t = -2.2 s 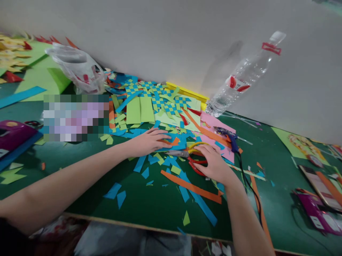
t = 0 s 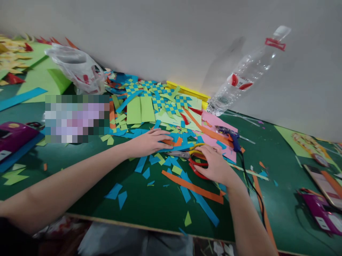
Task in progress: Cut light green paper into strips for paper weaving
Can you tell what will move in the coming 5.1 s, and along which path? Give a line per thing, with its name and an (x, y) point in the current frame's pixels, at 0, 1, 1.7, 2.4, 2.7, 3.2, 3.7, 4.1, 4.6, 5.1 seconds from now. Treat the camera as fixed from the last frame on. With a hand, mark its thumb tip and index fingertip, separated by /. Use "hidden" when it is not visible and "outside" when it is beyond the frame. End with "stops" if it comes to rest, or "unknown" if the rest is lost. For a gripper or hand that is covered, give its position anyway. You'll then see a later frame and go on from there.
red and yellow scissors: (191, 156) (189, 156) (189, 158) (187, 157) (184, 158) (187, 156) (189, 156) (187, 156) (186, 156) (184, 157)
right hand: (194, 164)/(193, 152) (192, 164)/(190, 152) (192, 167)/(191, 153) (190, 165)/(189, 152) (188, 166)/(186, 154) (191, 164)/(190, 152) (193, 164)/(192, 152) (190, 164)/(190, 150) (189, 164)/(188, 151) (188, 166)/(186, 153)

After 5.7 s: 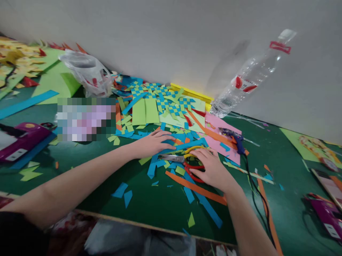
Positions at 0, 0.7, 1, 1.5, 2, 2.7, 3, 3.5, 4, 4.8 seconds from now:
right hand: (190, 167)/(188, 155) (195, 167)/(194, 155) (196, 165)/(196, 153) (196, 166)/(195, 154) (196, 166)/(195, 154) (195, 166)/(194, 154) (194, 167)/(193, 154) (190, 166)/(190, 154) stops

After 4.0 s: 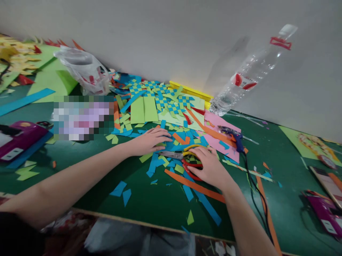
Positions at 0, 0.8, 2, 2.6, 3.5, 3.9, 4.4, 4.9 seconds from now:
left hand: (165, 148)/(172, 142) (165, 148)/(171, 143) (158, 150)/(163, 148) (158, 147)/(163, 150) (158, 147)/(162, 150) (157, 147)/(162, 150) (155, 150)/(162, 150) (154, 150)/(162, 150)

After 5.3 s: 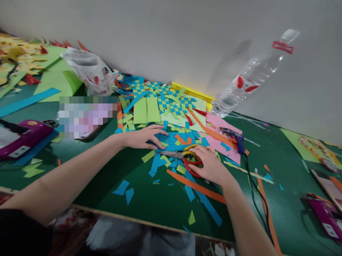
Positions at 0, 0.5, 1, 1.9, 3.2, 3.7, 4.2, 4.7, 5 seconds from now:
red and yellow scissors: (185, 156) (184, 156) (182, 160) (215, 145) (218, 146) stops
narrow orange paper strip: hidden hidden hidden (205, 161) (194, 152) (191, 148) (187, 143) (198, 141) (198, 142)
short blue paper strip: hidden hidden hidden (183, 148) (176, 135) (154, 113) (155, 113) (156, 124) (157, 130)
left hand: (157, 148)/(164, 151) (157, 148)/(164, 150) (157, 148)/(164, 151) (164, 147)/(167, 145) (161, 130)/(164, 128) (148, 114)/(152, 111) (148, 114)/(151, 111) unknown
right hand: (189, 163)/(187, 153) (188, 164)/(186, 154) (188, 165)/(185, 155) (216, 148)/(221, 144) (203, 151)/(201, 150) (205, 151)/(203, 148) (198, 155)/(195, 149) (209, 147)/(207, 146) (207, 148)/(205, 149)

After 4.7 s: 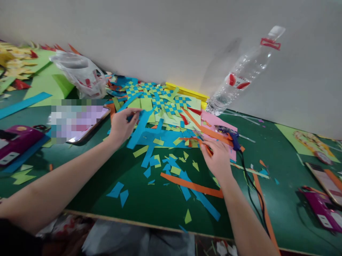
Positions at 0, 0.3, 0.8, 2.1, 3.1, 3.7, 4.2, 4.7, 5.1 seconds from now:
long orange paper strip: (192, 186) (192, 186) (192, 186) (192, 186) (192, 186) (192, 186) (192, 186) (194, 184) (188, 169)
narrow orange paper strip: (192, 139) (193, 140) (196, 143) (193, 146) (177, 150) (181, 152) (197, 156) (194, 164) (186, 162)
long blue paper strip: (200, 196) (200, 196) (200, 196) (200, 196) (200, 196) (200, 196) (200, 196) (200, 196) (195, 185)
short blue paper strip: (150, 124) (151, 130) (165, 132) (174, 131) hidden hidden hidden hidden hidden
right hand: (203, 145)/(201, 144) (201, 146)/(200, 147) (201, 147)/(199, 147) (197, 149)/(197, 147) (196, 151)/(194, 151) (192, 157)/(188, 157) (219, 144)/(212, 143) (212, 145)/(206, 145) (191, 159)/(189, 154)

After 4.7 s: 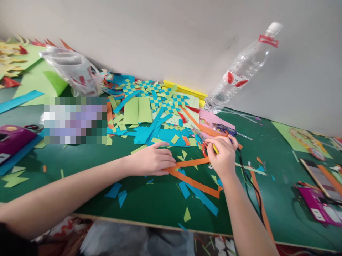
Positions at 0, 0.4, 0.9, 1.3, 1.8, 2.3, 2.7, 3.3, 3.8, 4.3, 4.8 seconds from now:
long orange paper strip: (192, 183) (186, 167) (183, 166) (181, 153) (184, 150) (194, 148) (198, 143) stops
narrow orange paper strip: (192, 163) (185, 160) (182, 164) (181, 152) (184, 149) (193, 147) (197, 141) stops
long blue paper strip: (198, 193) (194, 183) (198, 183) (192, 162) (192, 158) (196, 160) (197, 158) (188, 154) (165, 137) (161, 141) (160, 140)
left hand: (169, 173)/(178, 167) (170, 163)/(174, 163) (170, 159)/(177, 158) (169, 147)/(172, 140) (161, 129)/(169, 134) (158, 128)/(168, 130) (165, 137)/(170, 135) (162, 135)/(168, 130) (149, 121)/(148, 114) (152, 124)/(148, 114) (153, 125)/(144, 109)
right hand: (211, 143)/(204, 144) (190, 158)/(187, 152) (182, 172)/(185, 168) (188, 158)/(187, 161) (190, 155)/(191, 162) (192, 151)/(192, 162) (194, 149)/(189, 157) (193, 149)/(188, 151) stops

